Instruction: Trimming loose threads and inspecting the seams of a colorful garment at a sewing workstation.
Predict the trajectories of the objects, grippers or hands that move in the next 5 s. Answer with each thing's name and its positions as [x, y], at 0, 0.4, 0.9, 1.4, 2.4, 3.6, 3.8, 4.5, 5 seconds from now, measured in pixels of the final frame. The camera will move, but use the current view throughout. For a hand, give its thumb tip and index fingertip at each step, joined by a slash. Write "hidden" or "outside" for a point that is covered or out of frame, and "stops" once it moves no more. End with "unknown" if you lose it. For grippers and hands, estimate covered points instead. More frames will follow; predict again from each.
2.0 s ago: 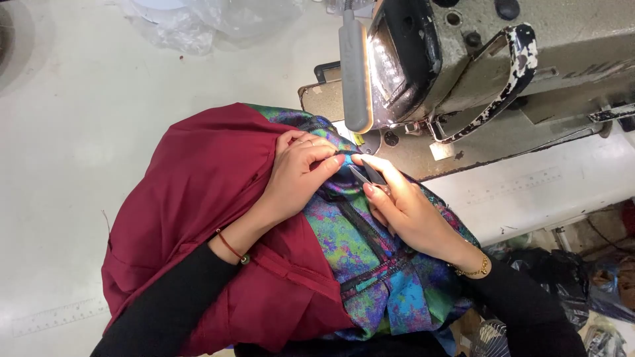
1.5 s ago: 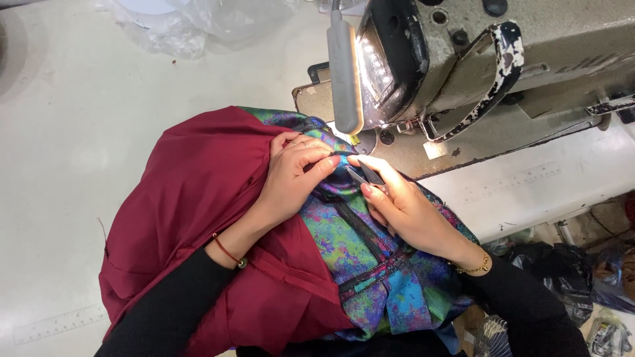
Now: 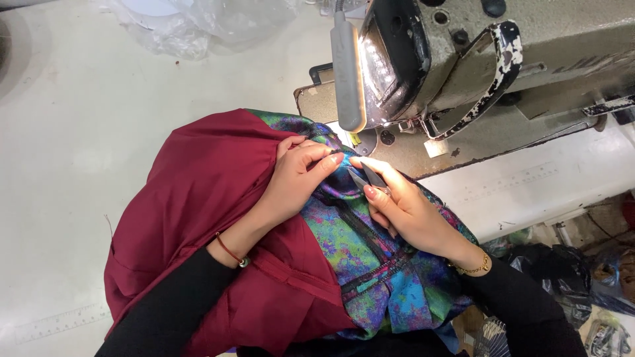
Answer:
dark gray thread snips: [374, 183] [376, 183] [374, 181] [385, 187] [373, 183] [377, 204] [377, 204] [372, 199] [393, 200]
left hand: [339, 157]/[335, 170] [340, 158]/[339, 166] [343, 160]/[341, 164] [342, 158]/[338, 169] [339, 158]/[336, 173] [336, 165]/[327, 181] [333, 164]/[325, 184] [336, 168]/[326, 188] [335, 164]/[336, 181]
right hand: [370, 188]/[355, 168] [370, 186]/[355, 168] [371, 182]/[355, 164] [379, 186]/[364, 173] [361, 189]/[372, 178] [369, 187]/[352, 169] [368, 189]/[352, 172] [364, 187]/[352, 173] [383, 207]/[367, 186]

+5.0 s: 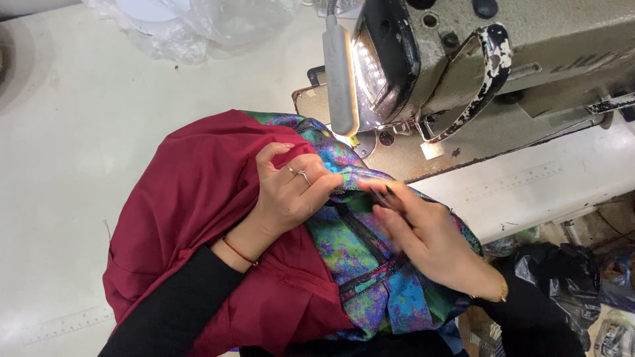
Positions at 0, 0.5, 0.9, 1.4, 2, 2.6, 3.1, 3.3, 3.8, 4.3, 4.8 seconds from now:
dark gray thread snips: [391, 201] [365, 190] [375, 184] [381, 173] [391, 181] [368, 180] [389, 189] [379, 208] stops
left hand: [331, 166]/[333, 183] [342, 178]/[322, 188] [343, 174]/[326, 187] [346, 174]/[330, 184] [342, 172]/[327, 184] [340, 171]/[326, 186] [346, 180]/[328, 188] [346, 185]/[331, 189] [340, 181]/[332, 191] stops
right hand: [381, 209]/[365, 188] [355, 186]/[350, 173] [355, 180]/[352, 173] [358, 173]/[364, 190] [375, 190]/[379, 171] [360, 189]/[365, 173] [383, 192]/[365, 182] [369, 196]/[351, 177] stops

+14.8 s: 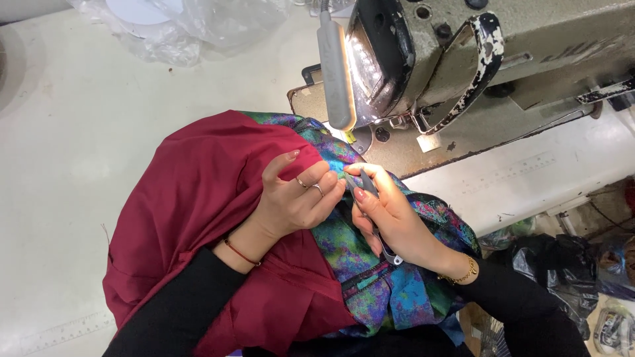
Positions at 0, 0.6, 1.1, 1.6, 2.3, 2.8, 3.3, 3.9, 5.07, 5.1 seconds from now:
dark gray thread snips: [370, 208] [367, 209] [372, 206] [396, 184] [370, 177] [370, 177] [401, 174] [398, 172] [389, 163] [389, 162]
left hand: [329, 176]/[335, 192] [336, 167]/[331, 187] [350, 176]/[343, 187] [338, 168]/[333, 189] [345, 172]/[328, 192] [348, 181]/[334, 192] [346, 177]/[334, 192] [341, 169]/[344, 179] [343, 178]/[342, 191] [342, 177]/[341, 191]
right hand: [362, 190]/[346, 175] [359, 185]/[341, 169] [372, 182]/[352, 163] [386, 189]/[381, 169] [363, 185]/[364, 171] [365, 183]/[365, 172] [379, 174]/[383, 168] [359, 176]/[361, 178] [354, 162]/[357, 162] [354, 162]/[357, 161]

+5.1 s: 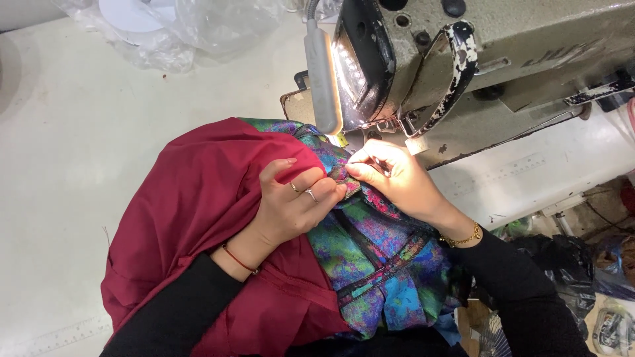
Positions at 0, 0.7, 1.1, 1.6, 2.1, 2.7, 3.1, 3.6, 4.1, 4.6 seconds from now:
dark gray thread snips: [381, 167] [399, 172] [361, 192] [361, 190] [358, 188] [370, 195] [378, 197] [357, 180] [358, 180] [375, 172]
left hand: [334, 182]/[333, 195] [336, 164]/[329, 173] [336, 161]/[328, 177] [335, 161]/[329, 178] [335, 164]/[331, 177] [334, 164]/[329, 179] [334, 162]/[330, 178] [333, 162]/[328, 180] [332, 162]/[329, 180] [347, 189]/[333, 185]
right hand: [346, 167]/[350, 166] [391, 180]/[392, 159] [360, 199]/[345, 172] [357, 194]/[344, 173] [354, 195]/[344, 173] [359, 181]/[341, 174] [373, 190]/[355, 178] [350, 188]/[353, 168] [349, 185]/[351, 169] [346, 192]/[358, 143]

